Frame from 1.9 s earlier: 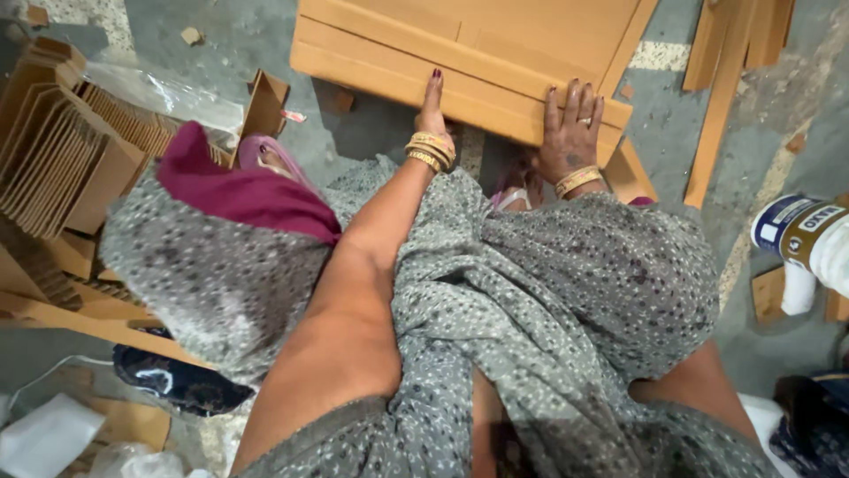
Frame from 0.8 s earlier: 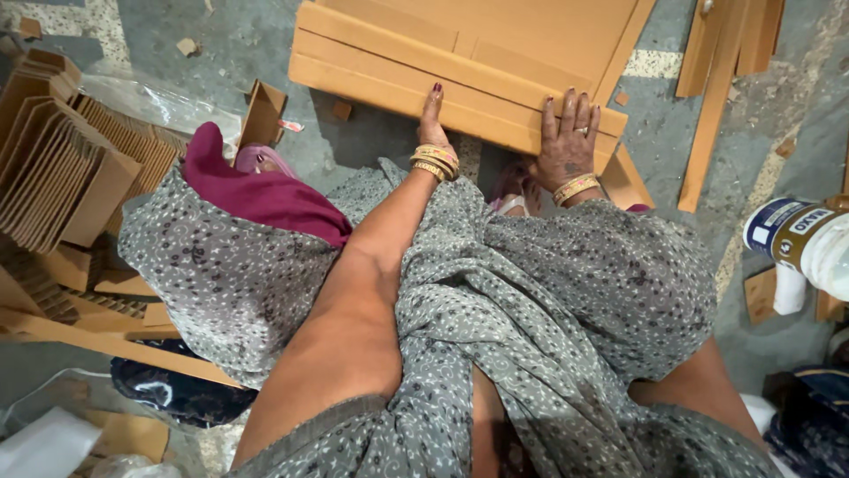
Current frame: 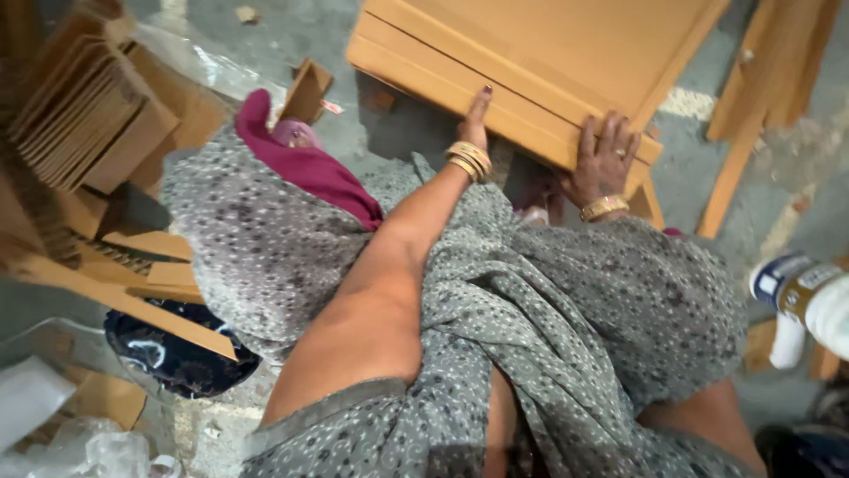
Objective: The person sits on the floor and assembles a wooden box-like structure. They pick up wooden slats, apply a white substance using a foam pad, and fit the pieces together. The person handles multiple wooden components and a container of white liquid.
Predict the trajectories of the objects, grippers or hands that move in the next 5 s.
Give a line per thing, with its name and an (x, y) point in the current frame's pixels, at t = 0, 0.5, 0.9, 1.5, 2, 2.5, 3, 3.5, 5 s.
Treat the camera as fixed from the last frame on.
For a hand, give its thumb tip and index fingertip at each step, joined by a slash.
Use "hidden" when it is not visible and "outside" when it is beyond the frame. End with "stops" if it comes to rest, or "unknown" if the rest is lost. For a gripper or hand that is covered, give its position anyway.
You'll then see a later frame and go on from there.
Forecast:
tan box-like panel with edge slats: (524, 53) (485, 61) (486, 57) (504, 59) (499, 73) (507, 81) (515, 74) (522, 64) (531, 38)
left hand: (482, 93)/(486, 83) (464, 91)/(466, 85) (463, 87)/(462, 81) (477, 79)/(481, 68) (471, 86)/(475, 77) (488, 84)/(483, 84) (446, 67)/(449, 67) (439, 80)/(440, 90) (422, 43)/(389, 48)
right hand: (560, 174)/(590, 115) (597, 180)/(616, 128) (592, 189)/(612, 133) (674, 107)/(671, 117) (615, 129)/(594, 132) (575, 105)/(559, 112) (614, 140)/(597, 143) (624, 153)/(606, 152) (630, 135)/(613, 133)

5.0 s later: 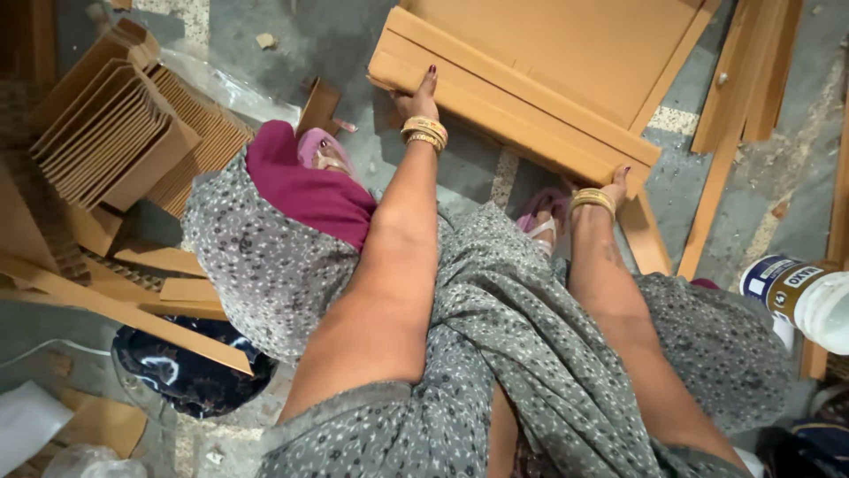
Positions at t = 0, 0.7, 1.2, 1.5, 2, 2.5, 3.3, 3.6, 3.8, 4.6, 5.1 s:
tan box-like panel with edge slats: (537, 66) (536, 88) (527, 82) (529, 82) (525, 78) (522, 87) (519, 90) (521, 86) (521, 85) (525, 88) (529, 91)
left hand: (432, 69)/(399, 72) (405, 84)/(387, 79) (472, 92)/(466, 97) (474, 96)/(476, 95) (482, 90)/(482, 83) (478, 111)/(480, 104) (482, 98)/(485, 92) (481, 113)/(484, 107) (483, 116)/(485, 105) (487, 102)/(488, 118) (492, 107)/(495, 105)
right hand: (633, 160)/(616, 157) (642, 194)/(624, 187) (591, 141)/(584, 137) (586, 145)/(579, 140) (598, 143)/(588, 142) (590, 161)/(582, 157) (577, 137)/(569, 140) (572, 139)/(565, 136) (568, 149)/(562, 143) (571, 133)/(562, 133) (564, 146)/(557, 140)

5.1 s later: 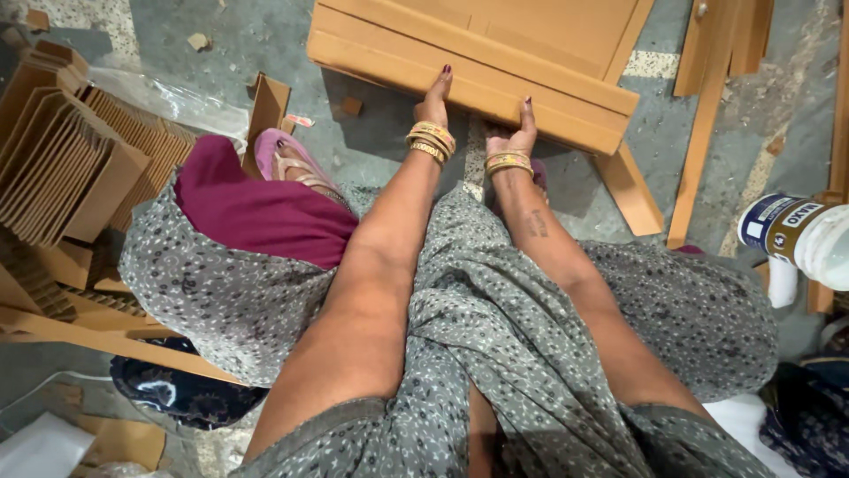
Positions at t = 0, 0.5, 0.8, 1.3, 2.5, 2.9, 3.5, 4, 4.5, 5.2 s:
tan box-like panel with edge slats: (483, 40) (480, 40) (467, 45) (461, 40) (486, 18) (494, 12) (494, 12) (483, 12) (502, 15) (474, 31)
left hand: (446, 65)/(451, 62) (445, 77)/(450, 68) (430, 74)/(430, 65) (333, 33)/(312, 38) (345, 39)/(334, 47) (409, 56)/(417, 69) (344, 29)/(328, 49) (375, 35)/(363, 44) (404, 35)/(386, 49) (362, 35)/(364, 44)
right hand: (530, 95)/(523, 89) (525, 103)/(516, 93) (547, 95)/(545, 88) (598, 112)/(595, 113) (603, 117)/(582, 116) (541, 92)/(538, 93) (605, 110)/(589, 117) (583, 85)/(563, 89) (582, 94)/(567, 101) (607, 100)/(590, 91)

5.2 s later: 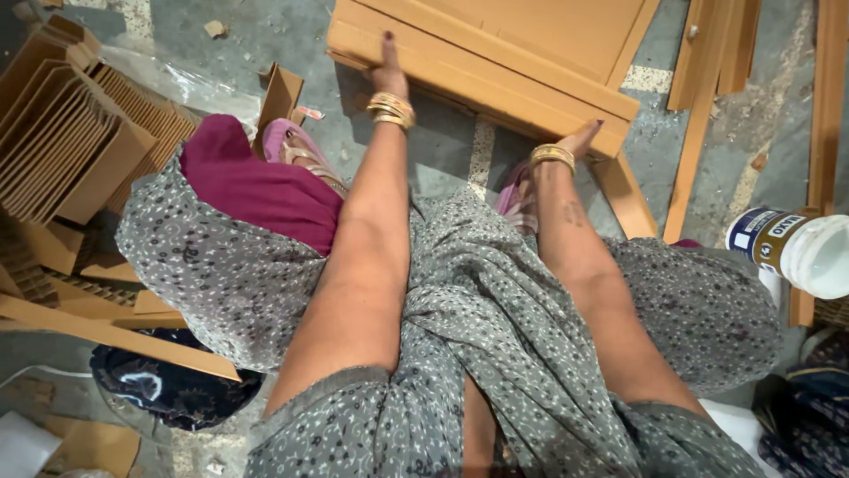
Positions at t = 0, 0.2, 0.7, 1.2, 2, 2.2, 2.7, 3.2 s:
tan box-like panel with edge slats: (494, 40) (503, 44) (493, 48) (491, 53) (488, 58) (475, 49) (472, 49) (469, 16)
left hand: (389, 31)/(388, 42) (449, 52)/(454, 72) (445, 86)/(453, 18) (441, 112)/(467, 46) (419, 101)/(428, 26) (389, 92)/(388, 18) (402, 96)/(390, 18) (390, 91)/(367, 13)
right hand: (618, 110)/(601, 103) (582, 97)/(567, 104) (503, 127)/(530, 78) (491, 132)/(519, 76) (486, 126)/(522, 75) (500, 139)/(524, 76) unknown

